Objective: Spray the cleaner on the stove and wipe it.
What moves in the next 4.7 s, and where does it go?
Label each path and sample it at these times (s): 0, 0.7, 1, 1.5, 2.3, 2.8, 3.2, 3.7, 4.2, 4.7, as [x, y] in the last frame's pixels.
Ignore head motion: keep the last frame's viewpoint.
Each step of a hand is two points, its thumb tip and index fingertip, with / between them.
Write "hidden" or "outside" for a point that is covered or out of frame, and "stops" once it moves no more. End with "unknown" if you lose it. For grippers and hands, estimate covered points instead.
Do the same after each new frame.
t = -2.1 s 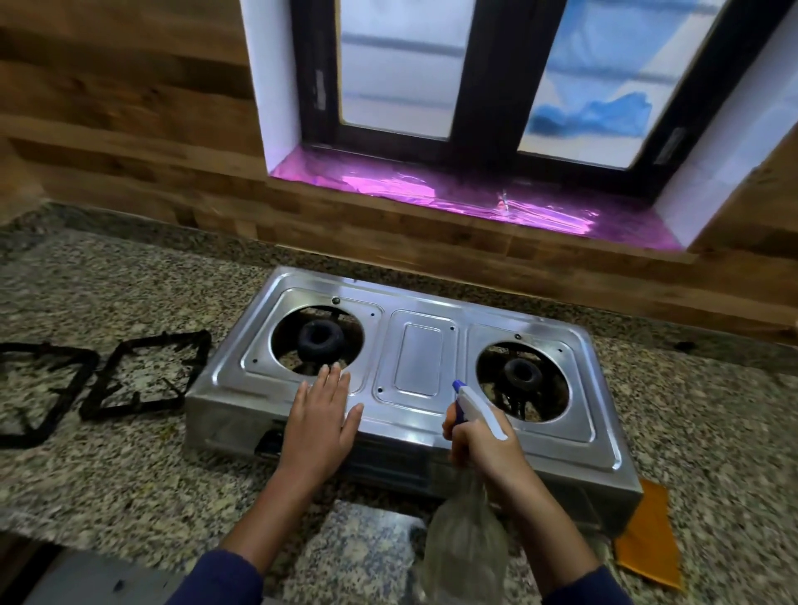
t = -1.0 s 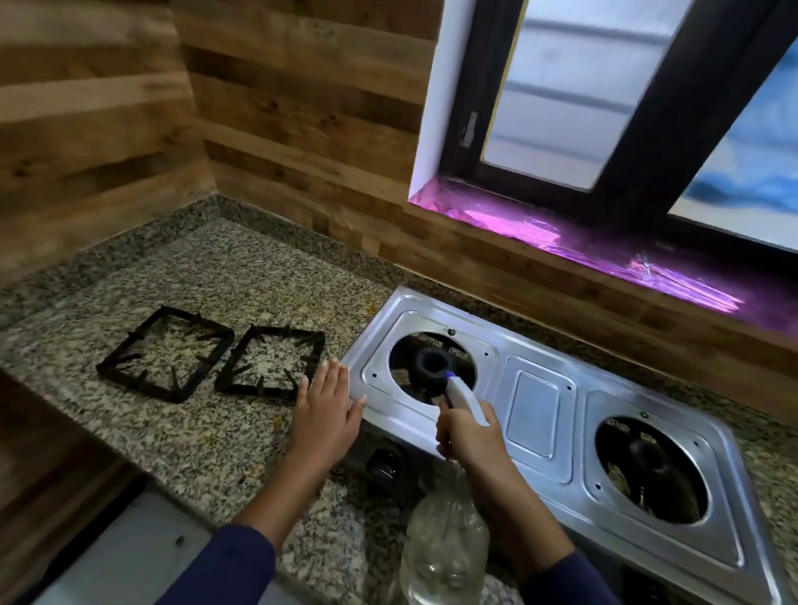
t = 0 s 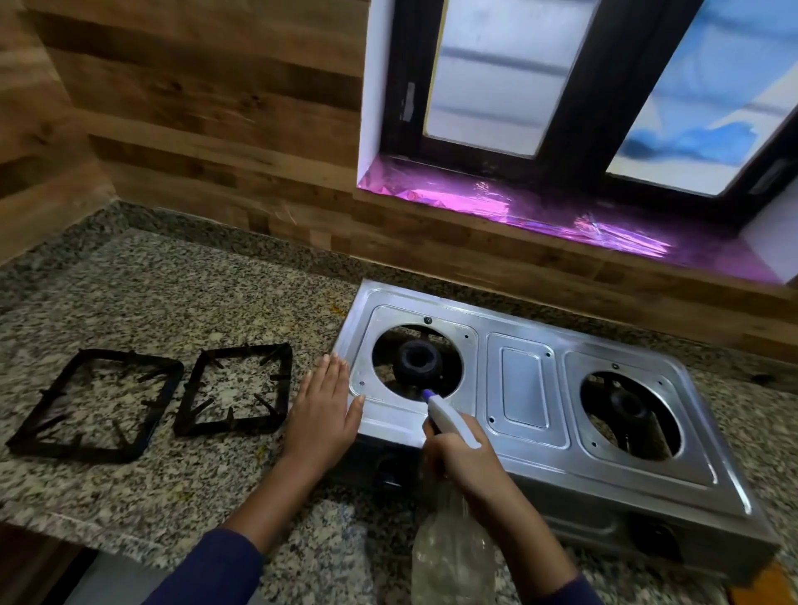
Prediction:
clear spray bottle with white and blue nozzle: [451, 536] outside outside outside outside outside stops
orange cleaning cloth: [763, 589] [763, 589] [763, 589] [763, 589] [763, 589] [745, 542] outside [705, 432] [596, 430] [636, 458]
left hand: [360, 394]/[341, 363] [464, 442]/[458, 405] [610, 488]/[606, 453] [748, 530]/[731, 496] [759, 523]/[746, 486] [752, 520]/[741, 485] [686, 485]/[676, 446] [588, 444]/[561, 407] [559, 400]/[547, 378] [540, 400]/[545, 379]
right hand: [435, 457]/[442, 450] [563, 543]/[561, 532] [706, 587]/[716, 586] outside outside [728, 554]/[747, 541] outside [695, 434]/[699, 409] [576, 436]/[595, 410] [624, 470]/[630, 437]

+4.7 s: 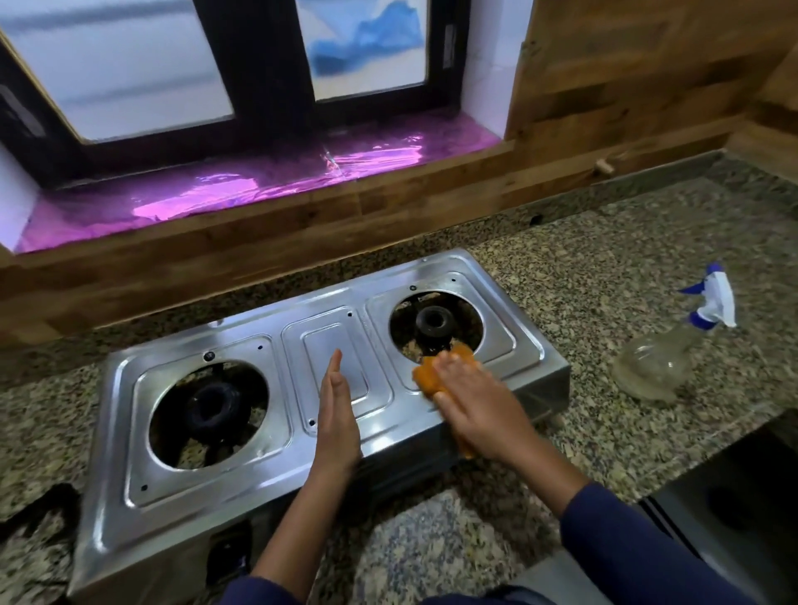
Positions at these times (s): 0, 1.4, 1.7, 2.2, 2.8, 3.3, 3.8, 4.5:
orange cleaning cloth: [443, 373] [448, 252] [384, 264] [353, 284] [345, 363] [352, 381] [328, 303] [280, 410]
left hand: [338, 378]/[339, 351] [394, 359]/[365, 336] [394, 359]/[365, 334] [389, 364]/[361, 343] [331, 388]/[304, 369] [332, 391]/[307, 370] [275, 436]/[259, 406] [266, 431]/[238, 398]
right hand: [437, 390]/[435, 354] [435, 259]/[442, 239] [370, 278]/[372, 257] [347, 297]/[338, 270] [358, 387]/[332, 356] [359, 408]/[337, 372] [307, 319]/[319, 289] [300, 431]/[267, 406]

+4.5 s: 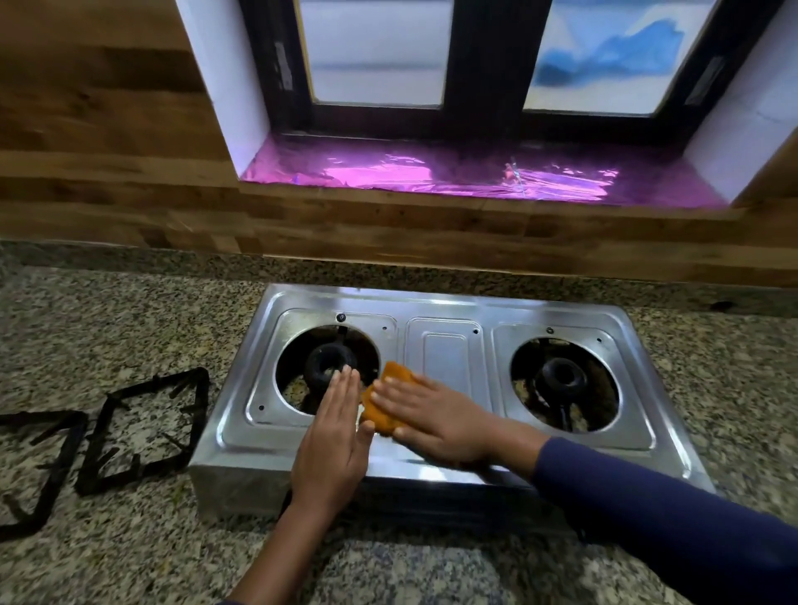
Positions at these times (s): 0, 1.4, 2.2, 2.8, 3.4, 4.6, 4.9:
orange cleaning cloth: [387, 397] [489, 459] [389, 433] [401, 315] [266, 291] [268, 296] [220, 374]
left hand: [374, 414]/[358, 370] [315, 402]/[361, 380] [330, 397]/[357, 386] [250, 395]/[230, 365] [247, 404]/[233, 366] [246, 411]/[233, 368] [168, 375]/[185, 347]
right hand: [397, 425]/[376, 387] [479, 484]/[486, 441] [376, 456]/[385, 408] [383, 315]/[409, 296] [244, 302]/[255, 277] [254, 308]/[261, 280] [210, 403]/[211, 371]

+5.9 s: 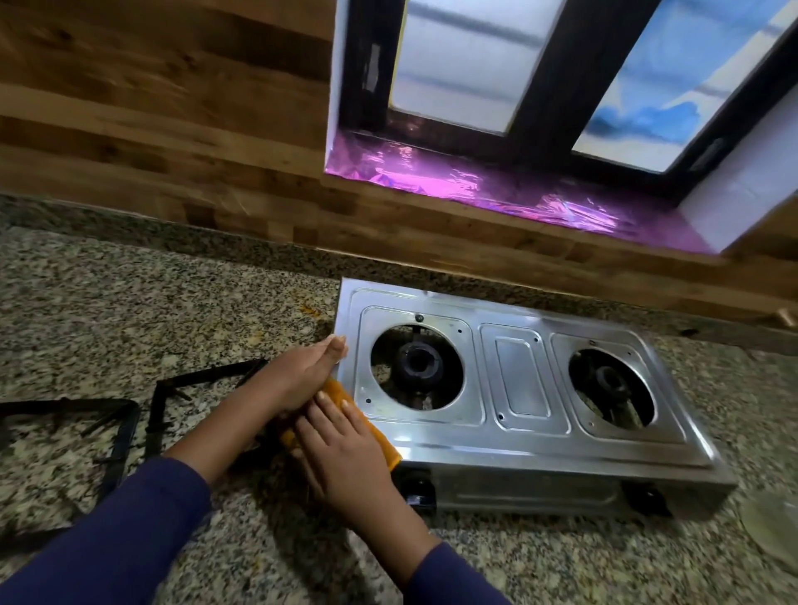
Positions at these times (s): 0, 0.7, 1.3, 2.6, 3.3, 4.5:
orange cleaning cloth: [343, 418] [395, 416] [378, 305] [368, 303] [478, 416] [226, 469]
left hand: [340, 336]/[346, 340] [334, 348]/[348, 339] [327, 356]/[334, 345] [370, 375]/[341, 340] [323, 388]/[315, 375] [144, 453]/[149, 444]
right hand: [298, 454]/[299, 421] [380, 438]/[380, 394] [354, 312]/[377, 289] [365, 318]/[354, 291] [478, 444]/[454, 397] [244, 491]/[230, 457]

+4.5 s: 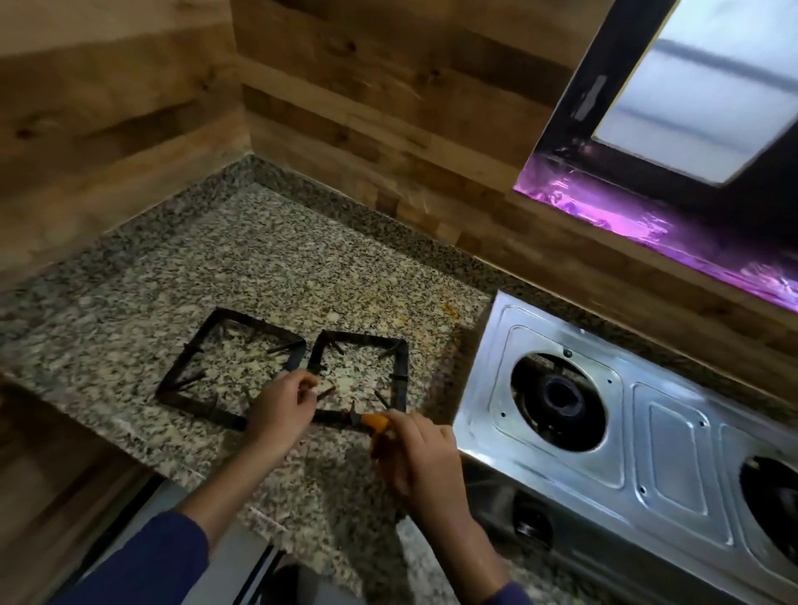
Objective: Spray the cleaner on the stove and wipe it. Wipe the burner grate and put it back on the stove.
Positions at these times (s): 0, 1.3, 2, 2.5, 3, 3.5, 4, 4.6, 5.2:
orange cleaning cloth: [377, 424] [364, 375] [484, 319] [593, 313] [684, 299] [766, 287] [720, 325] [643, 254] [639, 489]
black square burner grate: [357, 378] [379, 363] [422, 278] [507, 298] [570, 337] [601, 353] [595, 366] [569, 358] [572, 319]
left hand: [311, 384]/[314, 379] [341, 331]/[354, 363] [343, 230]/[373, 293] [435, 235]/[455, 304] [511, 266]/[512, 336] [544, 280]/[532, 345] [551, 296]/[533, 357] [534, 260]/[555, 316] [515, 231]/[501, 311]
right hand: [387, 449]/[381, 415] [358, 404]/[360, 374] [468, 366]/[461, 326] [585, 362]/[580, 320] [650, 327]/[644, 305] [724, 299]/[751, 257] [712, 305]/[726, 262] [612, 305]/[606, 256] [684, 464]/[655, 441]

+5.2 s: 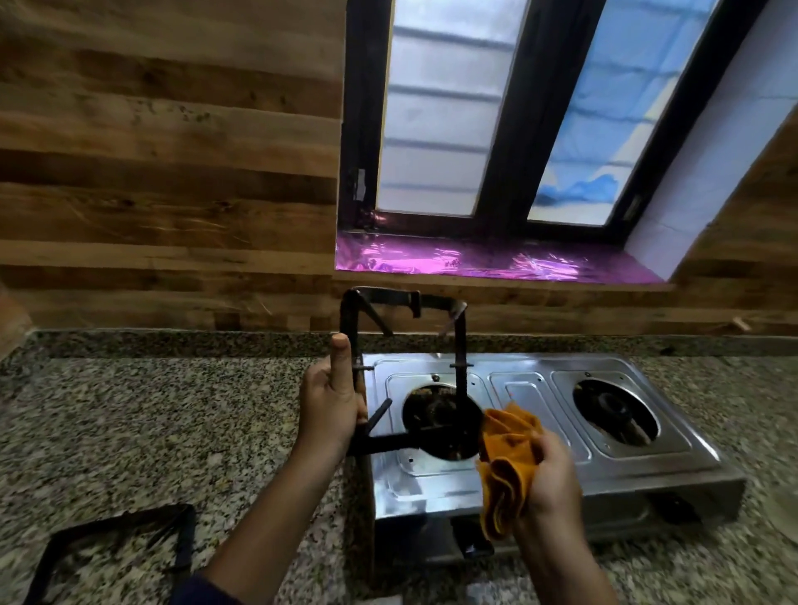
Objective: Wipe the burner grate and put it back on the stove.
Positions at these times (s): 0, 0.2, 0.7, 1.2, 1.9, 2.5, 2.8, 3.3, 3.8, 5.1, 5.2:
orange cleaning cloth: [507, 464] [464, 487] [575, 410] [762, 420] [769, 574] [746, 580] stops
black square burner grate: [407, 371] [426, 382] [503, 380] [607, 402] [664, 416] [666, 434] [647, 412] [636, 401] [642, 394] [619, 406] [621, 406]
left hand: [334, 332]/[357, 388] [348, 367]/[388, 411] [416, 339]/[423, 364] [542, 368]/[559, 406] [600, 391]/[625, 423] [608, 404]/[632, 433] [626, 376]/[638, 402] [596, 369]/[569, 356] [603, 390]/[598, 388] [626, 435]/[615, 439] [627, 436]/[615, 439]
right hand: [525, 426]/[505, 419] [493, 405]/[451, 425] [577, 361]/[566, 370] [769, 388]/[749, 379] [766, 550]/[765, 525] [730, 461]/[719, 447] [696, 430]/[686, 424] [690, 412]/[685, 403] [679, 378]/[674, 373] [620, 373]/[614, 369] [621, 374]/[615, 369]

